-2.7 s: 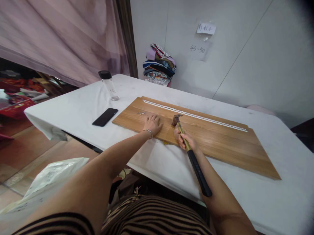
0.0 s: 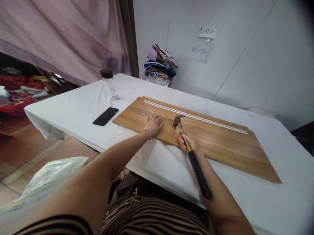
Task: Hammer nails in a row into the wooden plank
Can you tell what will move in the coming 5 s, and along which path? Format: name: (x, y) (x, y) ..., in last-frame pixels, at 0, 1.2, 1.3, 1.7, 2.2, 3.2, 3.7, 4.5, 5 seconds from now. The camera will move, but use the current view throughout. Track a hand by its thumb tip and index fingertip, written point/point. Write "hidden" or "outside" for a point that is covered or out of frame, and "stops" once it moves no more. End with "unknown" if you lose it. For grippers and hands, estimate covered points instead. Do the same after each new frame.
left hand: (162, 123)/(161, 121) (162, 124)/(161, 122) (162, 124)/(161, 122) (161, 122)/(161, 124) (158, 120)/(157, 128) (169, 134)/(170, 134) (184, 169)/(176, 166) (163, 118)/(165, 118) (165, 123)/(167, 122)

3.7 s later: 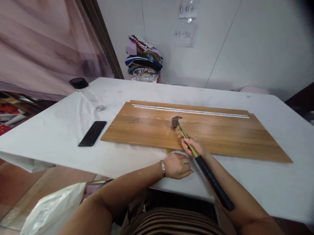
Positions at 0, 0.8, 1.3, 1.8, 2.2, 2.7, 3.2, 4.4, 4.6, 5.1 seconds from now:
left hand: (193, 172)/(184, 170) (159, 121)/(161, 119) (163, 125)/(165, 123) stops

